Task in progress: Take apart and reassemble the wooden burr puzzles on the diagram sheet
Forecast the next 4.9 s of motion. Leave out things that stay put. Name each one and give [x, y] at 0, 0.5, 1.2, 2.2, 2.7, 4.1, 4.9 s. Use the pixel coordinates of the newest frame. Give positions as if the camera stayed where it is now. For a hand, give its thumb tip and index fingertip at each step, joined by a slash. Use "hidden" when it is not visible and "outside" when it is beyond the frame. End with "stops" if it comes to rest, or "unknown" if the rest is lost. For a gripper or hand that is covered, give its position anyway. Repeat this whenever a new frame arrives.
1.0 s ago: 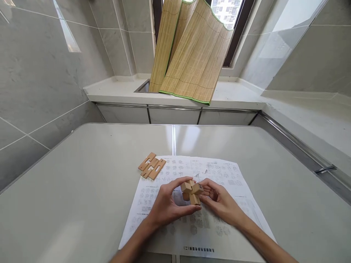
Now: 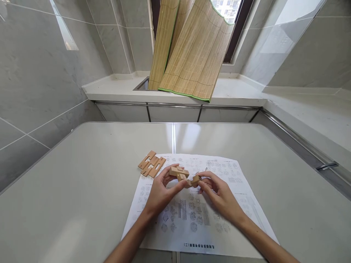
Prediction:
light wooden block burr puzzle: [183, 177] [187, 182] [185, 179] [187, 188] [186, 191] [178, 190] [140, 193]
left hand: [187, 181]/[181, 166] [195, 195]/[188, 171] [183, 187]/[177, 169] [189, 205]/[185, 178] [189, 209]/[184, 180] [182, 202]/[181, 180] [150, 197]/[137, 182]
right hand: [199, 182]/[196, 179] [196, 188]/[193, 178] [200, 179]/[201, 179] [198, 196]/[195, 191] [194, 203]/[192, 194] [197, 197]/[194, 189] [198, 194]/[193, 192]

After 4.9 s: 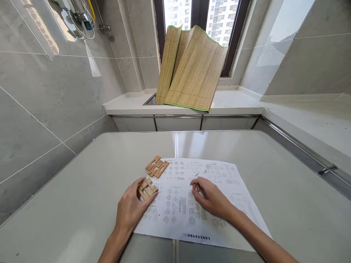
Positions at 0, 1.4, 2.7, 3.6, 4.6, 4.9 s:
brown flat-slat wooden burr puzzle: [157, 167] [189, 184] [198, 178] [205, 172] [202, 174] [202, 175]
left hand: [155, 192]/[145, 179] [189, 191]/[185, 181] [196, 183]/[193, 179] [199, 172]/[201, 185] [199, 173]/[196, 185] [199, 174]/[194, 186]
right hand: [196, 191]/[191, 189] [194, 200]/[191, 176] [203, 175]/[205, 164] [222, 168]/[205, 162] [206, 186]/[196, 167] [207, 187]/[195, 168]

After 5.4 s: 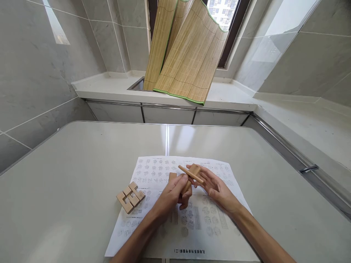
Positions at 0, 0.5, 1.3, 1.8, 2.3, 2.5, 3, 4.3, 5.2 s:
brown flat-slat wooden burr puzzle: [191, 175] [169, 159] [174, 162] [177, 163] [188, 171] [188, 171] [192, 176] [191, 178] [194, 170]
left hand: [189, 174]/[192, 187] [168, 160]/[174, 163] [175, 163]/[182, 165] [178, 165]/[183, 167] [188, 173]/[193, 180] [187, 173]/[191, 181] [192, 177]/[192, 192] [202, 190]/[196, 202] [193, 179]/[195, 192]
right hand: [208, 190]/[193, 166] [180, 212]/[170, 193] [189, 188]/[188, 183] [203, 169]/[199, 174] [205, 172]/[195, 168] [205, 171]/[195, 168] [200, 178]/[193, 177] [199, 178]/[196, 180] [202, 173]/[200, 177]

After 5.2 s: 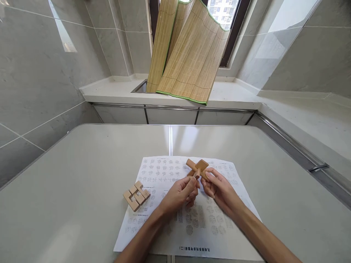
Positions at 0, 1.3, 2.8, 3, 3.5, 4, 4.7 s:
light wooden block burr puzzle: [137, 196] [137, 196] [143, 191] [175, 187] [184, 186] [182, 181] [188, 184]
brown flat-slat wooden burr puzzle: [198, 169] [224, 160] stops
left hand: [197, 177]/[199, 190] [206, 190]/[199, 192] [153, 194]/[143, 179] [182, 195]/[177, 173] [189, 202]/[183, 177] [189, 191]/[181, 167] [198, 205]/[191, 178]
right hand: [205, 171]/[203, 175] [215, 165]/[211, 169] [196, 182]/[194, 187] [197, 180]/[194, 184] [192, 190]/[194, 187] [201, 179]/[200, 174] [195, 186]/[193, 181]

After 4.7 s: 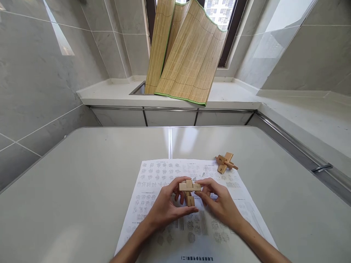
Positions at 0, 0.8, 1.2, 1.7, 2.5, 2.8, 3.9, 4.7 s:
light wooden block burr puzzle: [190, 189] [189, 189] [178, 178] [180, 178] [182, 180] [187, 185] [195, 199] [193, 196]
left hand: [201, 212]/[193, 182] [200, 212]/[193, 183] [185, 184]/[174, 166] [187, 187]/[176, 168] [190, 193]/[179, 170] [193, 200]/[183, 172] [201, 221]/[198, 187] [202, 215]/[197, 183]
right hand: [197, 190]/[195, 185] [196, 191]/[194, 184] [191, 200]/[189, 190] [194, 188]/[193, 185] [202, 188]/[200, 186] [205, 197]/[195, 178] [198, 205]/[186, 199] [199, 190]/[201, 205]

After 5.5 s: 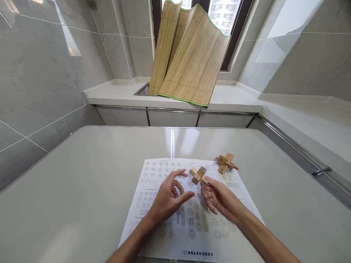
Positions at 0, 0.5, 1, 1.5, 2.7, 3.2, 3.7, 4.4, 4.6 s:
light wooden block burr puzzle: [199, 175] [212, 167] stops
brown flat-slat wooden burr puzzle: [227, 163] [227, 163] [227, 163] [227, 163] [229, 161] [202, 177] [190, 193] [189, 189] [189, 189]
left hand: [195, 193]/[187, 171] [190, 184]/[187, 176] [190, 184]/[188, 180] [190, 184]/[189, 184] [190, 184]/[190, 186] [193, 193]/[184, 171] [203, 222]/[193, 180] [201, 212]/[189, 178] [200, 212]/[189, 179]
right hand: [203, 176]/[204, 192] [216, 167]/[215, 174] [215, 167]/[212, 172] [214, 167]/[212, 177] [230, 164]/[234, 172] [207, 185]/[212, 203] [197, 193]/[197, 200] [195, 192]/[190, 185] [195, 193]/[190, 185]

